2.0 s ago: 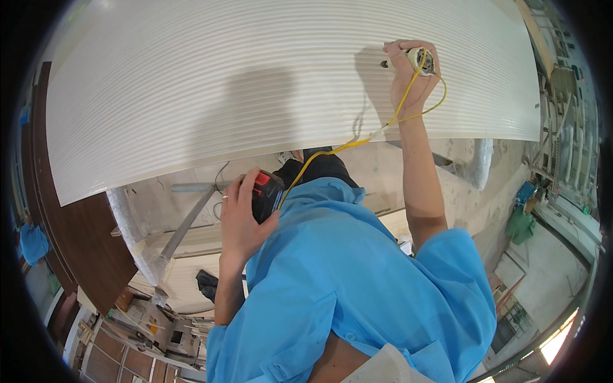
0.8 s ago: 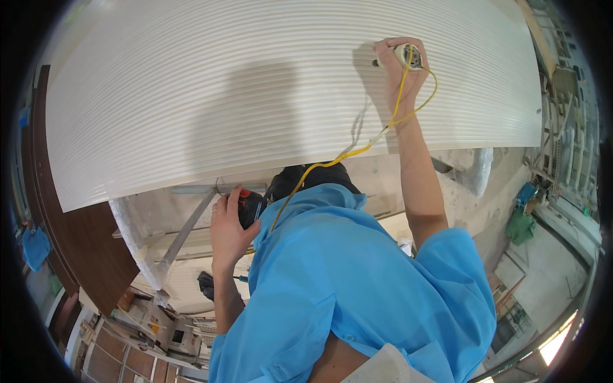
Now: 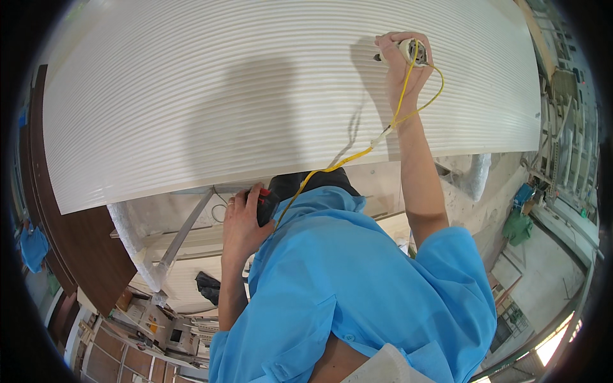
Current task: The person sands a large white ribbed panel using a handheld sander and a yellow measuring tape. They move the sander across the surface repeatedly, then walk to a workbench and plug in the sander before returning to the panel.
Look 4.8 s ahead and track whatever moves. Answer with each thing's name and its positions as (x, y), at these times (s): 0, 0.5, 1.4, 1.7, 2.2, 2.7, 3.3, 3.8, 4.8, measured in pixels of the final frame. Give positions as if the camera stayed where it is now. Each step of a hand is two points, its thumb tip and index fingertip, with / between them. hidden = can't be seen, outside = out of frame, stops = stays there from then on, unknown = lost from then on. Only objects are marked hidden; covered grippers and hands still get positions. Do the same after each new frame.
small cream rotary sander with yellow wire: (407, 52) (402, 47) (403, 35) (397, 34) (402, 29) (409, 23) (402, 16) (404, 12) (400, 1)
black and red battery pack: (264, 205) (267, 204) (272, 201) (273, 198) (274, 198) (275, 197) stops
left hand: (268, 222)/(257, 184) (270, 222)/(261, 182) (274, 218)/(266, 178) (275, 215)/(268, 176) (276, 214)/(267, 178) (277, 212)/(268, 177) (279, 211)/(268, 181) (280, 211)/(268, 183) (283, 207)/(269, 180)
right hand: (385, 40)/(393, 38) (379, 38)/(387, 34) (377, 24)/(385, 23) (374, 26)/(383, 23) (377, 19)/(385, 19) (380, 13)/(389, 12) (378, 8)/(386, 6) (379, 3)/outside outside

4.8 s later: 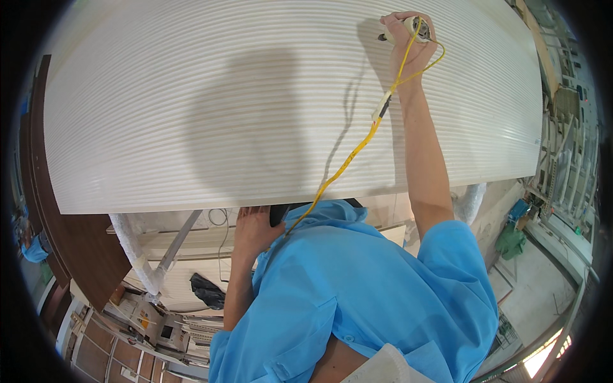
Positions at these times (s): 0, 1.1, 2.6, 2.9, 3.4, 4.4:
small cream rotary sander with yellow wire: (411, 29) (405, 21) (407, 10) (409, 7) (403, 2) outside
right hand: (387, 18)/(394, 17) (383, 11)/(389, 10) outside outside/(388, 0) outside outside

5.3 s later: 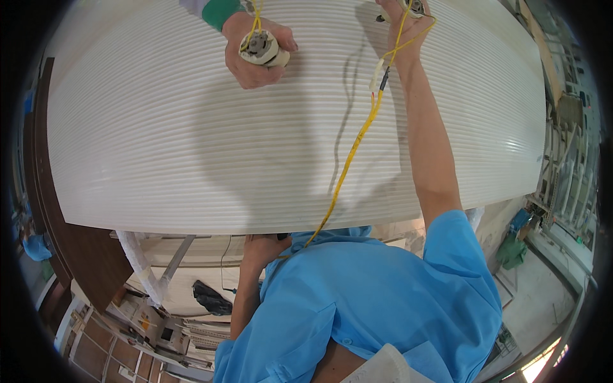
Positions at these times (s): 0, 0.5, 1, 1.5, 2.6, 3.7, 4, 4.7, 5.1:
small cream rotary sander with yellow wire: (411, 7) (413, 4) (412, 0) outside outside hidden hidden hidden hidden

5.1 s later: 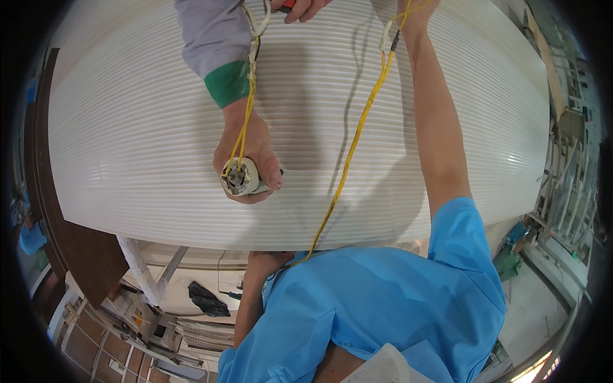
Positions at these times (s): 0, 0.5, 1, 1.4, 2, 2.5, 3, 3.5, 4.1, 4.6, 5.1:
small cream rotary sander with yellow wire: hidden hidden hidden hidden hidden (480, 283) (408, 285) (388, 306) (409, 335) (359, 356) (352, 372)
black and red battery pack: hidden (291, 253) (292, 255) (294, 255) (288, 253) (241, 241) (232, 245) (261, 267) (246, 260) (215, 246) (211, 239)
left hand: (294, 254)/(285, 244) (299, 259)/(290, 244) (301, 261)/(291, 243) (302, 258)/(294, 239) (293, 260)/(282, 234) (242, 254)/(236, 225) (239, 257)/(222, 233) (266, 278)/(249, 257) (252, 270)/(235, 249) (222, 255)/(206, 233) (217, 249)/(202, 226)
right hand: outside outside outside outside outside (492, 281)/(490, 278) (397, 268)/(407, 273) (375, 290)/(386, 298) (411, 317)/(417, 329) (361, 337)/(365, 353) (356, 351)/(360, 368)

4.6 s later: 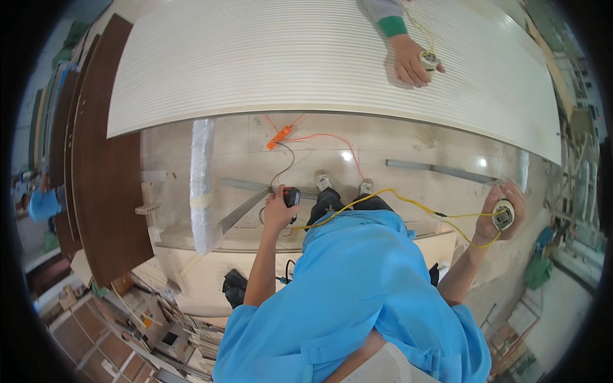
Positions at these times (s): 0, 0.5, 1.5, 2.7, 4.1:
small cream rotary sander with yellow wire: (503, 213) (510, 217) (503, 255) (505, 287) (442, 179)
black and red battery pack: (290, 197) (285, 190) (318, 192) (396, 190) (397, 286)
left hand: (298, 208)/(281, 184) (291, 200)/(277, 177) (318, 203)/(308, 176) (387, 203)/(392, 177) (397, 280)/(392, 293)
right hand: (498, 185)/(510, 191) (504, 185)/(518, 193) (504, 234)/(513, 241) (510, 272)/(515, 280) (430, 187)/(430, 182)

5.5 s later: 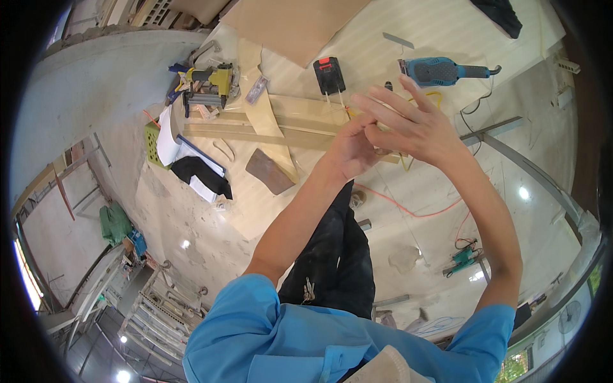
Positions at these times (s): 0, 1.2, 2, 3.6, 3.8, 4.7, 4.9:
small cream rotary sander with yellow wire: (381, 120) (292, 157) (277, 145) (302, 94) (293, 94) (297, 221) (283, 275)
black and red battery pack: (329, 76) (329, 76) (329, 76) (329, 76) (329, 76) (359, 136) (352, 224)
left hand: (368, 105)/(389, 108) (284, 148)/(297, 153) (275, 137)/(281, 140) (310, 89)/(297, 96) (299, 90)/(287, 97) (304, 224)/(299, 213) (288, 280)/(287, 270)
right hand: (381, 125)/(383, 129) (381, 110)/(390, 117) (330, 115)/(346, 118) (369, 107)/(372, 107) (361, 95)/(362, 107) (358, 150)/(378, 133) (355, 230)/(375, 207)

